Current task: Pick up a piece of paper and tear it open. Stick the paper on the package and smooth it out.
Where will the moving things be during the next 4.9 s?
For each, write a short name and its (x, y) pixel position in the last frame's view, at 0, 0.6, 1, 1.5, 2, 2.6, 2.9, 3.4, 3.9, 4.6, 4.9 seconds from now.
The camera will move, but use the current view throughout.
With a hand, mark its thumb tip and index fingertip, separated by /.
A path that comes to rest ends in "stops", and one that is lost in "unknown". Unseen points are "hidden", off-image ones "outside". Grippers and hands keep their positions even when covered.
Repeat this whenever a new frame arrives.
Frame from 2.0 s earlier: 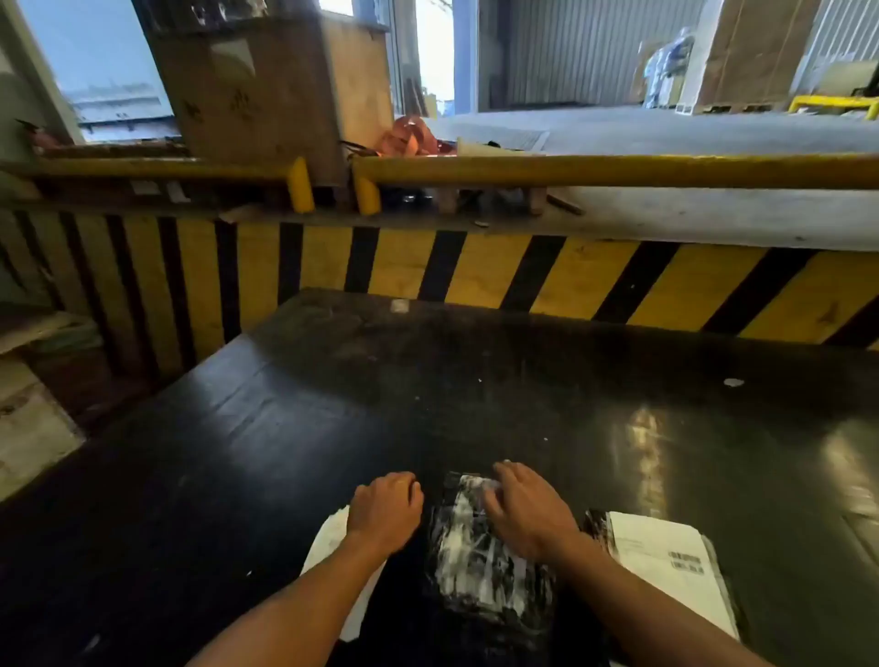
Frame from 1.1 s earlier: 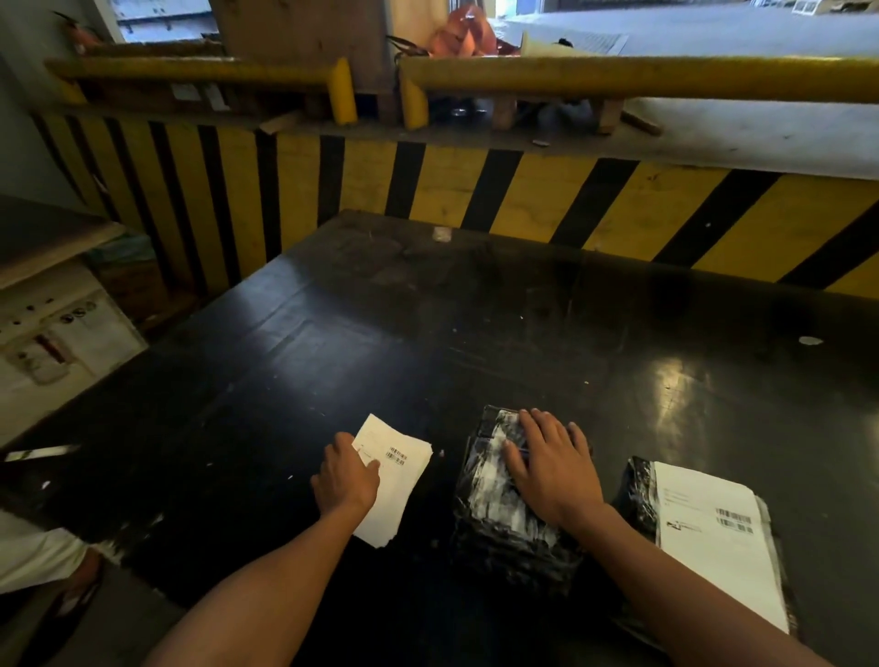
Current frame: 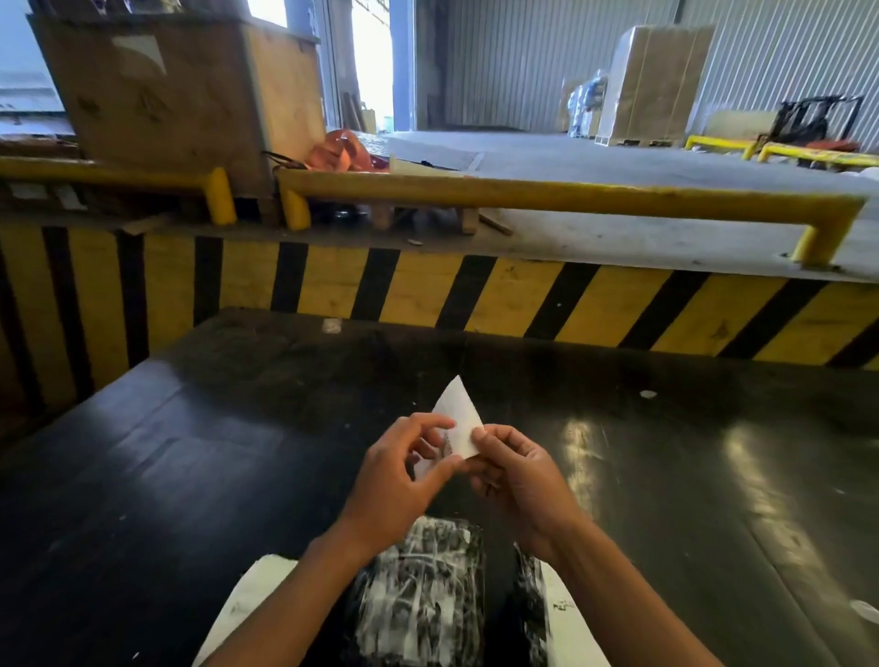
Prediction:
white shipping label: (453, 419) (454, 440) (447, 459) (482, 499) (466, 493) (392, 453) (373, 477) (422, 523) (447, 488) (443, 490) (437, 531)
translucent label backing paper: hidden hidden hidden hidden (477, 495) (575, 497) (544, 599) outside outside stops
left hand: (456, 460)/(452, 427) (455, 457)/(454, 437) (465, 449)/(468, 437) (483, 450)/(484, 440) (418, 445)/(424, 450) (324, 443)/(324, 439) (351, 441)/(353, 440) (387, 466)/(393, 472) (415, 460)/(419, 464) (418, 497)/(418, 484) (401, 510)/(398, 500)
right hand: (473, 436)/(472, 437) (479, 442)/(471, 446) (483, 443)/(472, 445) (491, 440)/(479, 448) (509, 483)/(502, 497) (633, 521)/(637, 523) (549, 586)/(541, 570) outside (465, 542)/(470, 500) (485, 499)/(474, 466) (481, 527)/(487, 489)

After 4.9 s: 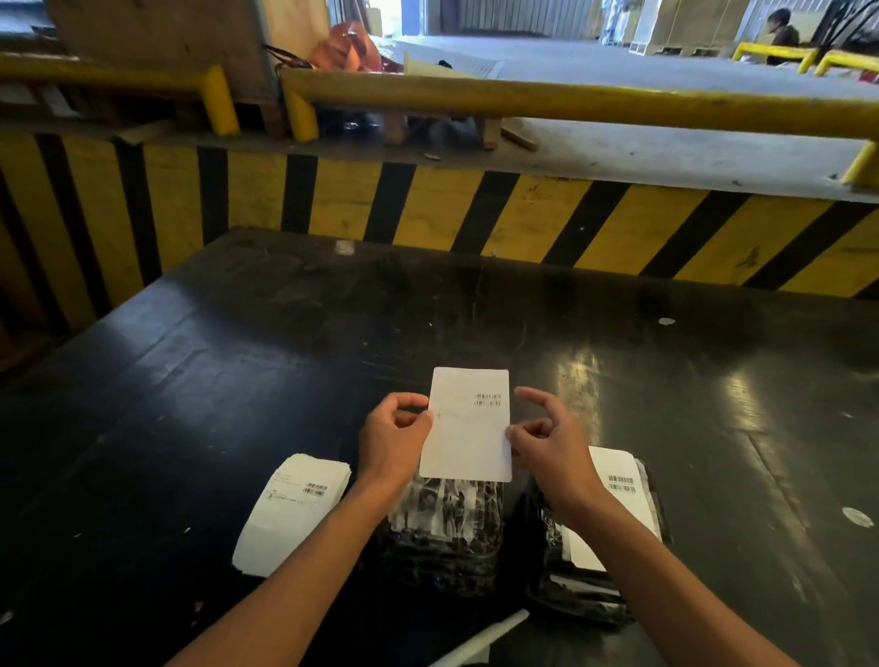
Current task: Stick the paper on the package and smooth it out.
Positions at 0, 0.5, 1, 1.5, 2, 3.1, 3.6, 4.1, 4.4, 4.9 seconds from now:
white shipping label: (467, 424) (444, 464) (442, 474) (442, 480) (450, 481) (441, 481) (438, 482) (439, 488) (449, 483) (439, 479)
left hand: (427, 410)/(425, 401) (408, 447)/(415, 438) (406, 456)/(414, 446) (414, 482)/(413, 449) (435, 454)/(436, 416) (429, 477)/(437, 433) (377, 574)/(413, 537) (430, 446)/(434, 409) (430, 452)/(432, 415) (425, 452)/(430, 418)
right hand: (505, 426)/(513, 392) (485, 471)/(474, 449) (481, 490)/(476, 464) (467, 533)/(455, 478) (468, 448)/(469, 419) (466, 528)/(455, 478) (468, 536)/(458, 480) (449, 462)/(450, 422) (468, 485)/(477, 443) (449, 510)/(445, 457)

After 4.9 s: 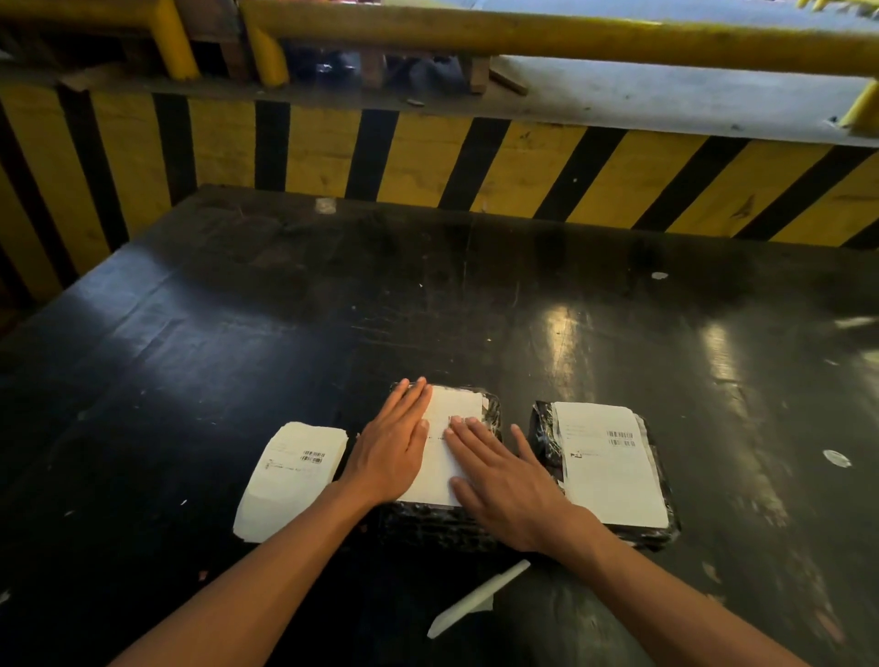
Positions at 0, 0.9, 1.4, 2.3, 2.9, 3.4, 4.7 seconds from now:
white shipping label: (439, 443) (449, 446) (450, 450) (437, 450) (436, 451) (442, 445) (464, 378)
black plastic-wrapped package: (439, 452) (439, 452) (439, 452) (439, 452) (439, 452) (442, 453) (462, 386)
left hand: (424, 416)/(427, 382) (424, 415)/(428, 382) (443, 429)/(447, 389) (393, 490)/(401, 443) (376, 555)/(385, 495) (419, 435)/(406, 389) (447, 369)/(434, 329)
right hand: (452, 473)/(446, 421) (481, 555)/(452, 504) (464, 481)/(463, 430) (462, 490)/(463, 436) (462, 489)/(463, 434) (468, 448)/(473, 409) (490, 379)/(508, 336)

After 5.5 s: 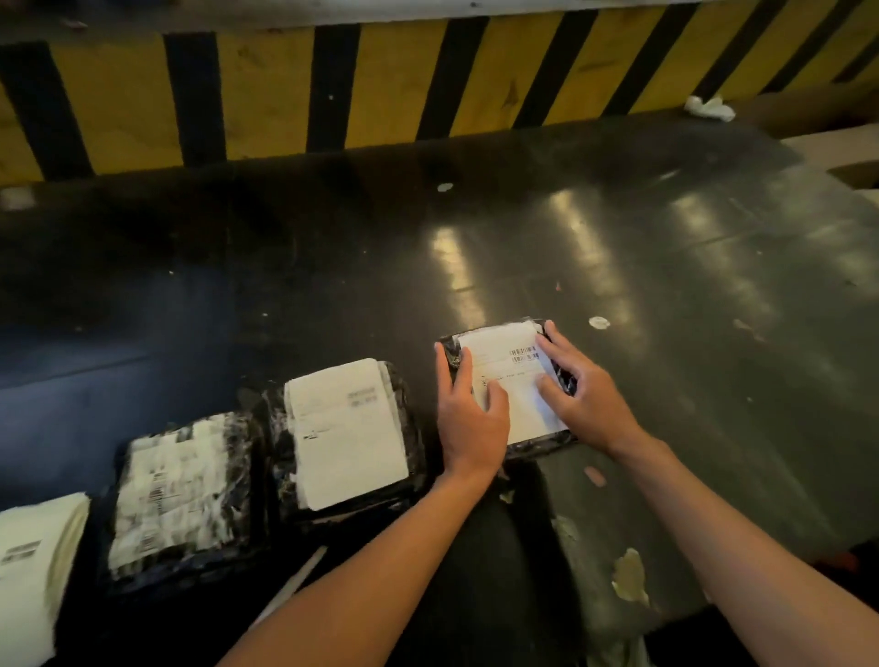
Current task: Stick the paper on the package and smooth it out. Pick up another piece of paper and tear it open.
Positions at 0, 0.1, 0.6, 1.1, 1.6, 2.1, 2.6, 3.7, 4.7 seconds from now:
white shipping label: (510, 382) (514, 398) (494, 421) stops
black plastic-wrapped package: (510, 389) (513, 404) (493, 427) (498, 433) stops
white shipping label: (25, 578) (25, 578) (25, 578) (25, 578) (25, 578) (41, 576) outside (21, 427) (54, 436)
left hand: (493, 379)/(460, 344) (497, 395)/(466, 364) (481, 420)/(450, 389) (389, 363)/(412, 346) (20, 529)/outside outside outside outside outside
right hand: (535, 379)/(538, 334) (537, 394)/(538, 352) (514, 419)/(510, 381) (411, 365)/(409, 339) (131, 511)/(130, 451) (131, 516)/(146, 454) (93, 483)/(102, 454) outside outside

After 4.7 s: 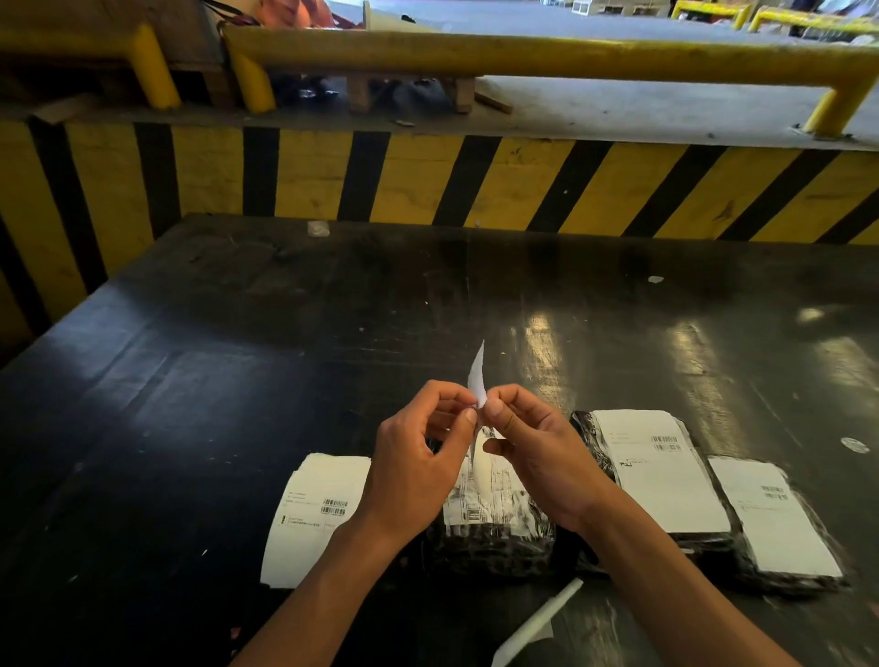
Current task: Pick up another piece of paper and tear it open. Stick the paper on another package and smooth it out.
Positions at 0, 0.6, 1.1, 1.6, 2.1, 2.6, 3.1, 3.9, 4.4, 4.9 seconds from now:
white shipping label: (478, 399) (481, 424) (433, 396) (344, 383) (398, 401) (444, 436) (476, 418) (487, 449) (492, 468) (489, 475)
translucent label backing paper: hidden hidden (493, 407) (596, 362) (456, 573) (491, 635) stops
left hand: (476, 409)/(474, 397) (467, 410)/(467, 413) (372, 394)/(379, 392) (294, 377)/(297, 372) (350, 384)/(359, 379) (407, 411)/(415, 411) (391, 382)/(429, 393) (458, 447)/(444, 437) (455, 460)/(452, 447) (456, 466)/(459, 455)
right hand: (485, 401)/(475, 412) (481, 416)/(473, 425) (534, 416)/(544, 424) (609, 388)/(623, 381) (502, 567)/(480, 569) (486, 534)/(485, 520) (510, 428)/(507, 413) (516, 456)/(521, 429) (518, 472)/(520, 438) (519, 480)/(512, 453)

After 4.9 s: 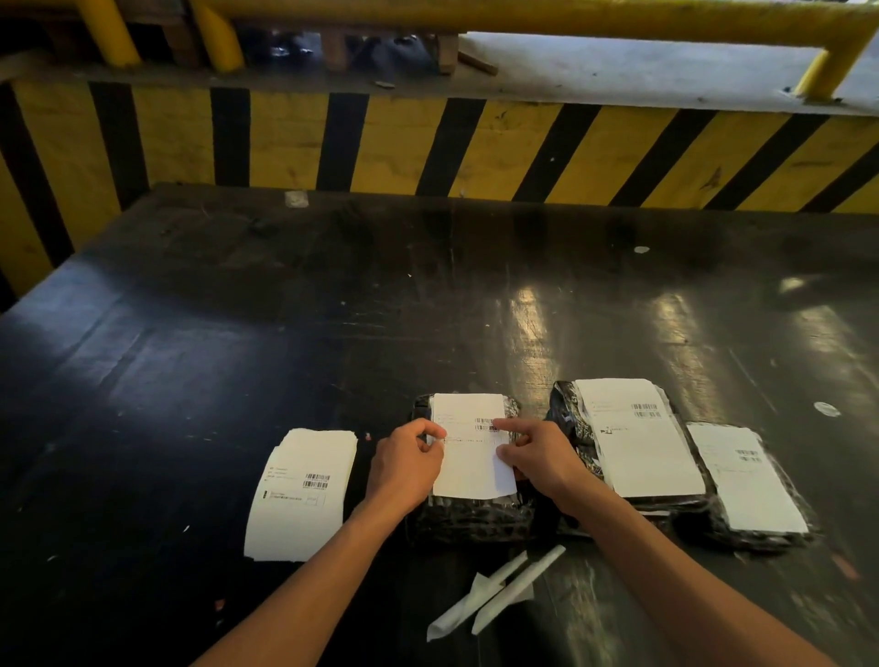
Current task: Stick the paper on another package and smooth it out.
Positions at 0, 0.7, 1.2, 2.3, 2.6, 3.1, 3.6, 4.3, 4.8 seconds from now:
white shipping label: (472, 446) (471, 448) (469, 452) (468, 450) (465, 450) (456, 454) (464, 449) (471, 451) (475, 448)
left hand: (438, 437)/(442, 427) (449, 474)/(441, 434) (460, 441)/(450, 397) (454, 442)/(463, 402) (443, 520)/(468, 477) (437, 434)/(435, 391) (448, 442)/(441, 400) (446, 443)/(439, 400) (472, 435)/(472, 395)
right hand: (502, 450)/(495, 423) (510, 481)/(504, 437) (478, 439)/(488, 398) (488, 445)/(491, 404) (489, 445)/(492, 408) (456, 433)/(456, 395) (469, 475)/(474, 427) (478, 560)/(477, 490) (494, 466)/(500, 419)

